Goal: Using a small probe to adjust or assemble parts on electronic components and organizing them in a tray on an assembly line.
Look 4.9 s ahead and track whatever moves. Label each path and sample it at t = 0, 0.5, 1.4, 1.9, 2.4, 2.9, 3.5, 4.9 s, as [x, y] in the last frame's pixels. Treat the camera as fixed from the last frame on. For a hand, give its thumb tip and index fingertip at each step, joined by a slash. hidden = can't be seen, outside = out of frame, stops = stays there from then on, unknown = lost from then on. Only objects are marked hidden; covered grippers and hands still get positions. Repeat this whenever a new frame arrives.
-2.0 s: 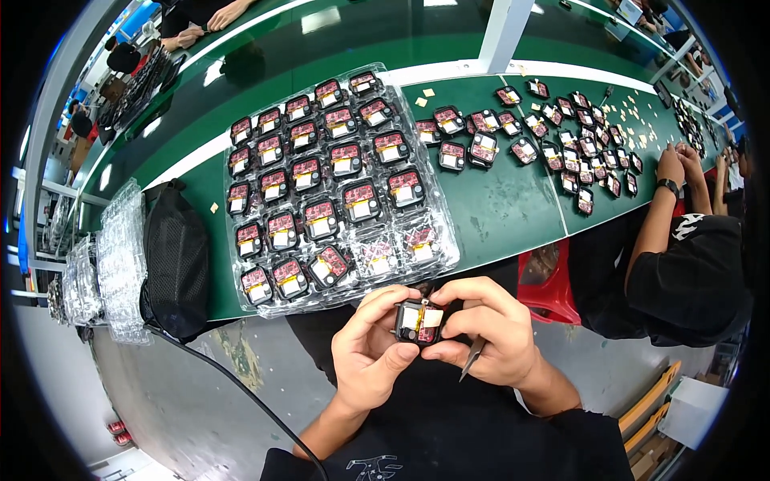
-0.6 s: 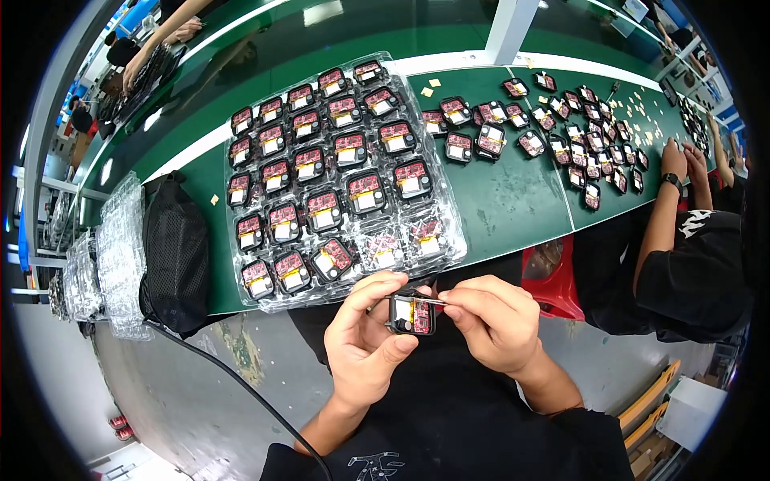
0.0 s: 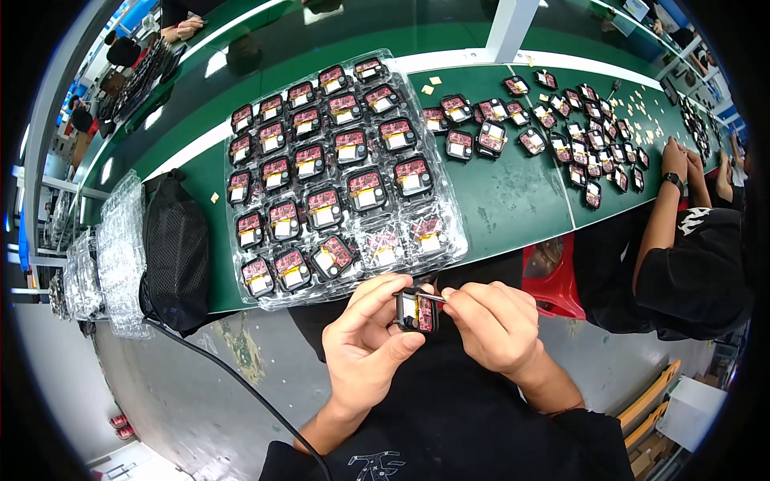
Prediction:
metal tweezers: [438, 298] [500, 227] [492, 158] [512, 236] [465, 300] [444, 290] [445, 288] [504, 252]
black module with red circuit board: [417, 311] [378, 264] [380, 243] [377, 239] [383, 241] stops
black module with red circuit board: [491, 137] [491, 137] [491, 146] [485, 210] [425, 313] [416, 308] [414, 305] [424, 262]
left hand: [422, 341]/[399, 278] [397, 285]/[375, 265] [393, 270]/[390, 251] [407, 272]/[394, 244] [418, 353]/[414, 272] [400, 342]/[397, 263] [403, 335]/[403, 264] [442, 284]/[419, 249]
right hand: [447, 304]/[453, 290] [502, 232]/[505, 221] [481, 158]/[498, 154] [469, 239]/[498, 211] [436, 354]/[464, 285] [459, 294]/[463, 281] [455, 293]/[459, 282] [493, 259]/[502, 245]

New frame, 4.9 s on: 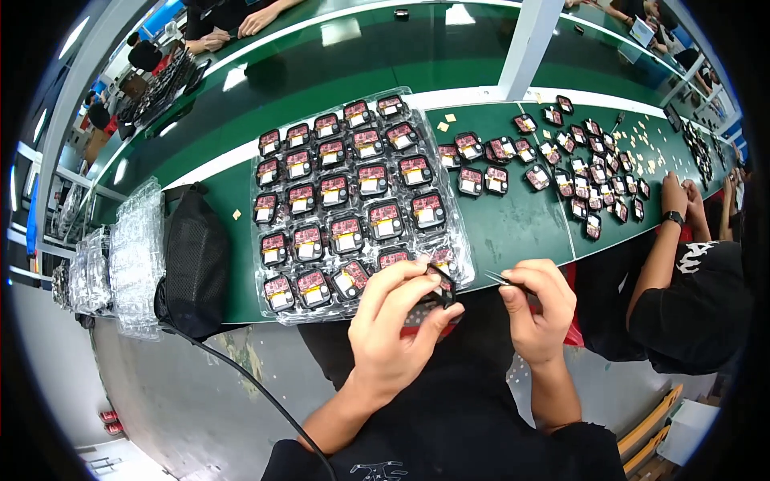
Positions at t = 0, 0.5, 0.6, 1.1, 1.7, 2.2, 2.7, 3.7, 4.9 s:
metal tweezers: [505, 281] [494, 287] [493, 286] [499, 280] [510, 243] [500, 233] [500, 233] [538, 239] [476, 212]
black module with red circuit board: [433, 290] [437, 264] stops
clear plastic tray: [138, 257] [138, 257] [138, 257] [138, 257] [138, 257] [138, 257] [137, 271] [195, 167] [342, 204]
left hand: [448, 310]/[429, 278] [448, 288]/[449, 260] [448, 288]/[451, 260] [457, 288]/[448, 267] [453, 356]/[467, 345] [283, 373]/[288, 369] [155, 341]/[144, 325] [213, 313]/[208, 308] [300, 359]/[302, 357]
right hand: [495, 287]/[503, 275] [488, 289]/[495, 278] [488, 289]/[495, 277] [493, 285]/[501, 277] [508, 249]/[509, 240] [510, 241]/[509, 230] [508, 238]/[506, 228] [537, 247]/[534, 237] [453, 224]/[465, 190]

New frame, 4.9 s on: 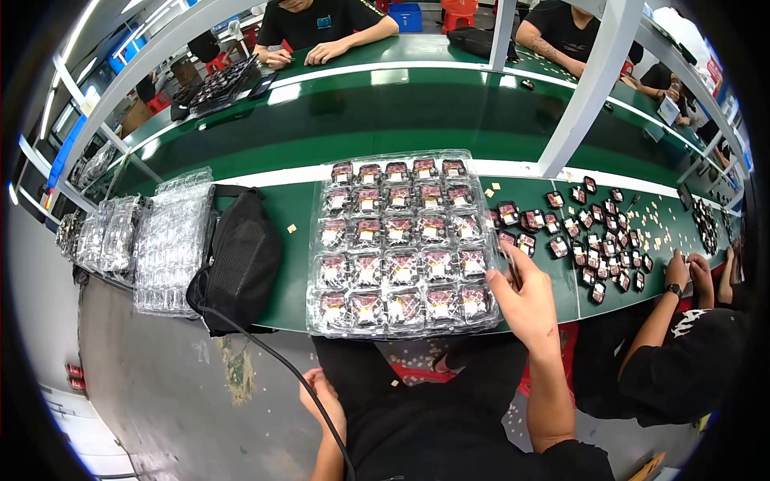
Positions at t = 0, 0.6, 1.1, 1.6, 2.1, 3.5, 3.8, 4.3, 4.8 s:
metal tweezers: [509, 267] [531, 278] [512, 406] [512, 366] [490, 357] [489, 359] [485, 358] [515, 340] [513, 339]
black module with red circuit board: [526, 245] [531, 268] [476, 392] [471, 380] [477, 363] [481, 360] [478, 358] [470, 358] [466, 351]
left hand: [314, 373]/[317, 371] [442, 394]/[450, 390] [447, 364]/[481, 373] [458, 405]/[463, 354] [471, 393]/[462, 343] [474, 388]/[471, 341] [471, 387]/[465, 338] [448, 376]/[466, 324] [454, 351]/[465, 336]
right hand: [491, 274]/[503, 249] [522, 276]/[538, 265] [486, 402]/[492, 374] [503, 383]/[512, 348] [503, 365]/[507, 355] [498, 366]/[504, 358] [499, 369]/[501, 357] [519, 346]/[525, 333] [516, 347]/[523, 334]

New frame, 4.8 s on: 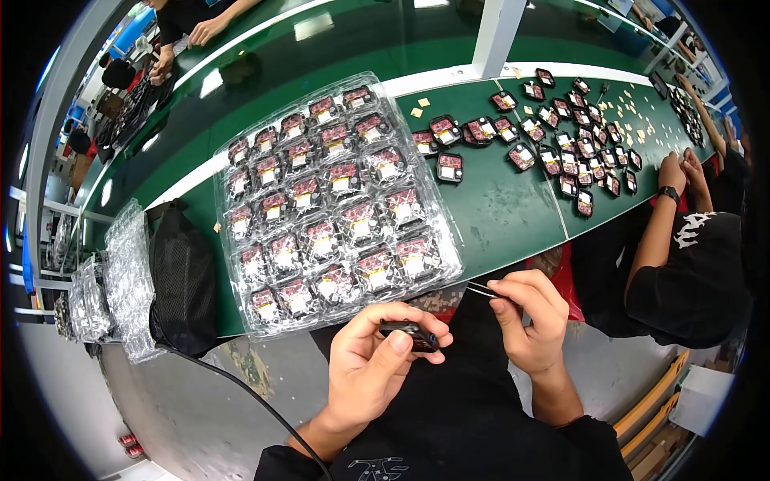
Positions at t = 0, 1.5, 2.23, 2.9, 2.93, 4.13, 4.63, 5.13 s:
metal tweezers: [485, 290] [481, 184] [473, 221] [512, 358] [509, 359] [461, 320] [459, 325] [451, 323]
black module with red circuit board: [409, 335] [419, 259] stops
black module with red circuit board: [449, 168] [449, 168] [467, 195] [451, 319] [448, 321] [390, 335] [413, 331] [423, 337]
left hand: [396, 336]/[412, 309] [419, 291]/[407, 258] [427, 292]/[425, 255] [451, 359]/[434, 257] [446, 360]/[434, 259] [417, 357]/[408, 309] [428, 358]/[410, 267] [446, 371]/[423, 279]
right hand: [491, 298]/[495, 282] [473, 191]/[479, 186] [466, 218]/[474, 196] [450, 357]/[480, 308] [448, 357]/[480, 308] [462, 332]/[472, 312] [456, 336]/[464, 315] [456, 330]/[464, 314]

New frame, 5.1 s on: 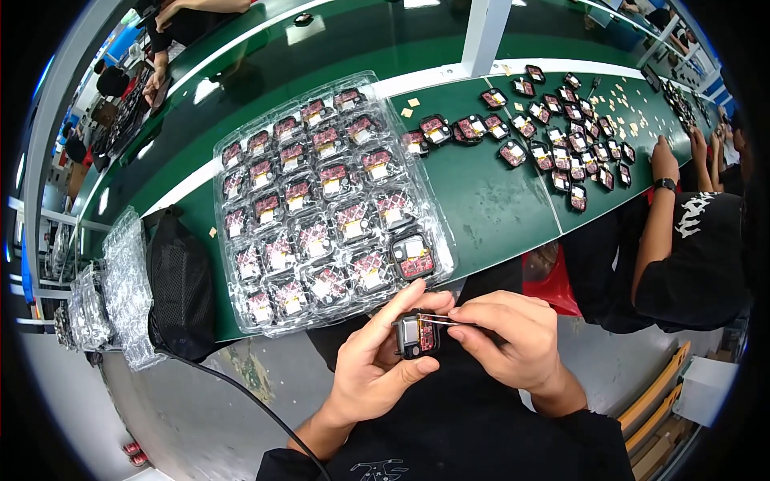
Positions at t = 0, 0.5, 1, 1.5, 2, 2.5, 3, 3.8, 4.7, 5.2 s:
metal tweezers: [445, 320] [441, 318] [437, 314] [438, 317] [436, 320] [432, 319] [440, 319] [468, 307] [476, 228] [435, 149]
black module with red circuit board: [417, 334] [417, 334] [408, 329] [410, 332] [412, 336] [414, 336] [419, 336] [382, 332] [372, 266] [374, 272]
left hand: [441, 368]/[416, 277] [443, 361]/[419, 294] [427, 360]/[397, 290] [431, 363]/[406, 294] [436, 366]/[406, 298] [439, 366]/[407, 300] [442, 364]/[414, 295] [417, 357]/[373, 305] [390, 299]/[378, 269] [385, 307]/[386, 289]
right hand: [451, 327]/[458, 311] [450, 328]/[455, 316] [455, 321]/[457, 312] [454, 326]/[458, 312] [448, 327]/[453, 315] [452, 322]/[453, 315] [455, 320]/[460, 313] [463, 314]/[477, 301] [479, 235]/[485, 223] [443, 159]/[443, 136]

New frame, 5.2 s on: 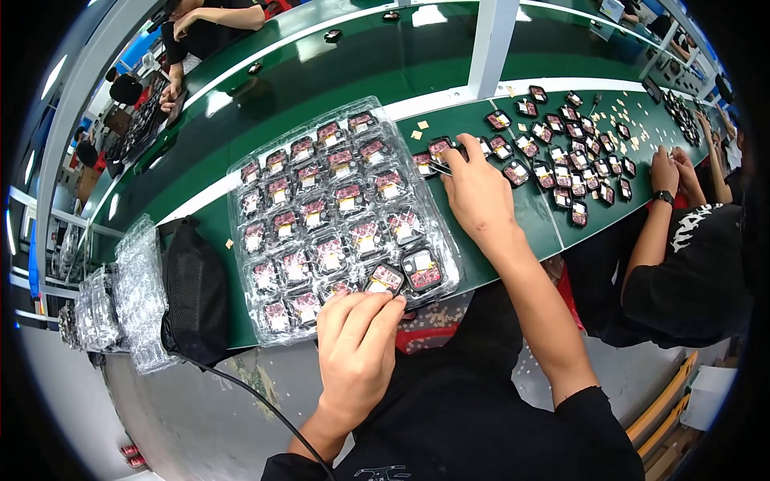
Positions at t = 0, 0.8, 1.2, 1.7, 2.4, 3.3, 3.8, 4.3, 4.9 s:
metal tweezers: [443, 170] [489, 257] [492, 265] [494, 276] [505, 284] [495, 389] [470, 356] [447, 326] [448, 329]
black module with red circuit board: [385, 284] [382, 281] [373, 279] stops
black module with red circuit board: [443, 150] [459, 225] [462, 234] [465, 245] [473, 249] [434, 366] [421, 339] stops
left hand: [394, 317]/[396, 300] [372, 322]/[386, 306] [365, 316]/[392, 293] [383, 320]/[388, 289] [390, 319]/[394, 292] [391, 348]/[451, 340] [403, 362]/[424, 304] [425, 370]/[413, 308] [431, 375]/[413, 315]
right hand: [450, 178]/[450, 156] [465, 242]/[470, 232] unknown

